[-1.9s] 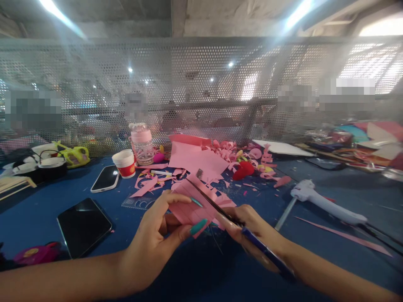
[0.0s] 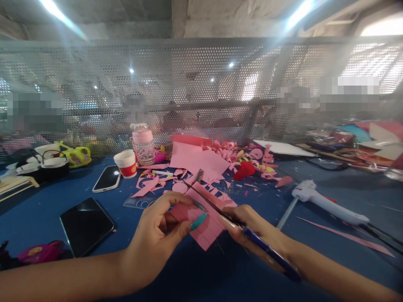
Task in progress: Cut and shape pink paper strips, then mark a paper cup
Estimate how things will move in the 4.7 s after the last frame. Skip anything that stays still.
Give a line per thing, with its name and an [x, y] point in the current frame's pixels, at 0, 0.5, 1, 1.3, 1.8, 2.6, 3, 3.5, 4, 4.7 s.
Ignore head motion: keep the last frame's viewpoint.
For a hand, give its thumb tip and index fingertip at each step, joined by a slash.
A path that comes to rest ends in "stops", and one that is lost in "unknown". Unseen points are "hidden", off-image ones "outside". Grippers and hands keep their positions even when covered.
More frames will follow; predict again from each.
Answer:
large blue-handled scissors: [243, 228] [243, 228] [241, 227] [236, 211] [232, 194] [229, 192] [228, 191] [229, 191] [233, 186] [234, 186]
small pink paper piece: [202, 223] [202, 222] [200, 221] [195, 212] [175, 178] [165, 185] stops
small red-handled snips: hidden hidden hidden hidden [195, 186] [195, 186] [195, 186] [195, 186] [199, 183] [185, 180]
left hand: [197, 220]/[192, 206] [196, 218]/[193, 205] [195, 218]/[193, 206] [191, 210]/[188, 200] [176, 199]/[170, 175] [189, 228]/[204, 206] [184, 213]/[181, 183] [187, 213]/[179, 186] [189, 229]/[208, 203] [192, 224]/[194, 190]

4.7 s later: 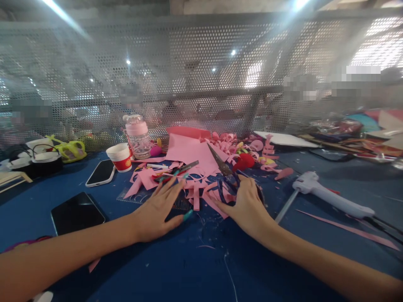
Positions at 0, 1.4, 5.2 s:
large blue-handled scissors: [230, 178] [256, 198] [256, 198]
large pink paper sheet: [200, 156] [197, 153] [180, 213]
left hand: [185, 218]/[188, 183] [184, 219]/[188, 193] [167, 217]/[183, 204]
right hand: [212, 195]/[231, 175] [209, 142]/[213, 136] [118, 141]/[120, 136]

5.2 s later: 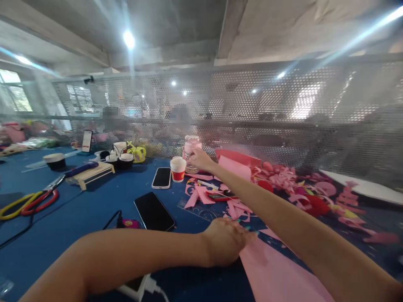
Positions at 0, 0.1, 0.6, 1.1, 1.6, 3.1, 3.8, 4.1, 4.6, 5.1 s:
red and white paper cup: hidden hidden hidden [176, 164] [180, 151] [247, 233] [277, 257] [256, 250] [282, 268] [280, 268]
left hand: [239, 245]/[253, 237] [232, 236]/[241, 226] [197, 193]/[194, 185] [188, 187]/[185, 179] [188, 187]/[183, 177] [231, 225]/[245, 210] [260, 258]/[297, 279] [261, 271]/[289, 291] [269, 276]/[301, 287] [260, 267]/[280, 275]

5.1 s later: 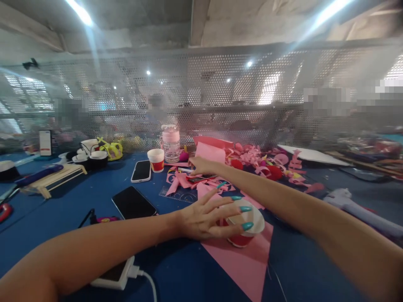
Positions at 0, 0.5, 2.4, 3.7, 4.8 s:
large pink paper sheet: [242, 253] [242, 253] [242, 253] [239, 251] [228, 197]
white marker pen: [186, 169] [207, 143] [301, 136] [290, 211] [291, 203]
black marker cap: hidden hidden [208, 182] [214, 200] [219, 199]
left hand: [227, 227]/[241, 228] [205, 187]/[203, 173] [204, 178]/[208, 194] [222, 217]/[217, 203] [242, 236]/[220, 207]
right hand: [187, 167]/[186, 162] [198, 144]/[201, 142] [282, 120]/[268, 122] [263, 232]/[280, 198] [294, 207]/[276, 190]

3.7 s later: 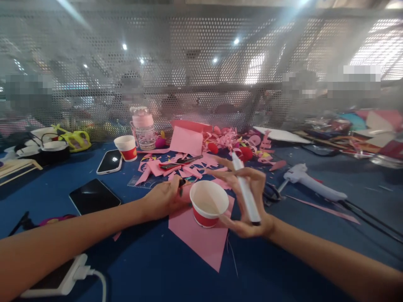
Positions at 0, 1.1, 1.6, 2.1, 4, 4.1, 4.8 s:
large pink paper sheet: [201, 231] [193, 180] stops
white marker pen: [246, 189] [248, 181] [259, 209] [272, 248] [254, 241] [253, 234] [243, 202]
left hand: [189, 200]/[185, 187] [200, 218]/[182, 192] [201, 224]/[184, 195] [200, 220]/[184, 197] [199, 225]/[184, 196] stops
right hand: [215, 214]/[233, 177] [246, 186]/[236, 169] unknown

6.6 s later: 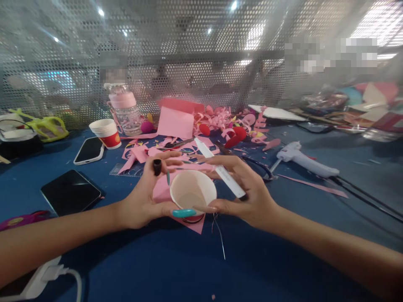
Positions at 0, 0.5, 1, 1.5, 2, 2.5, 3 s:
red and white paper cup: [193, 195] [197, 198] [201, 202] stops
white marker pen: [220, 169] [229, 164] [230, 166] [263, 147] [223, 167] [221, 169] [225, 171]
black marker cap: [157, 167] [162, 158] [192, 166] [193, 172] [195, 174] stops
left hand: [184, 210]/[169, 176] [194, 202]/[180, 167] [216, 203]/[205, 179] [211, 201]/[202, 184] [203, 193]/[205, 185] [203, 196]/[208, 186] [201, 194]/[209, 183]
right hand: [206, 206]/[207, 163] [211, 210]/[217, 160] [211, 212]/[217, 159] [240, 160]/[246, 138] [211, 163]/[216, 180] [204, 172]/[211, 184] [207, 175]/[218, 183]

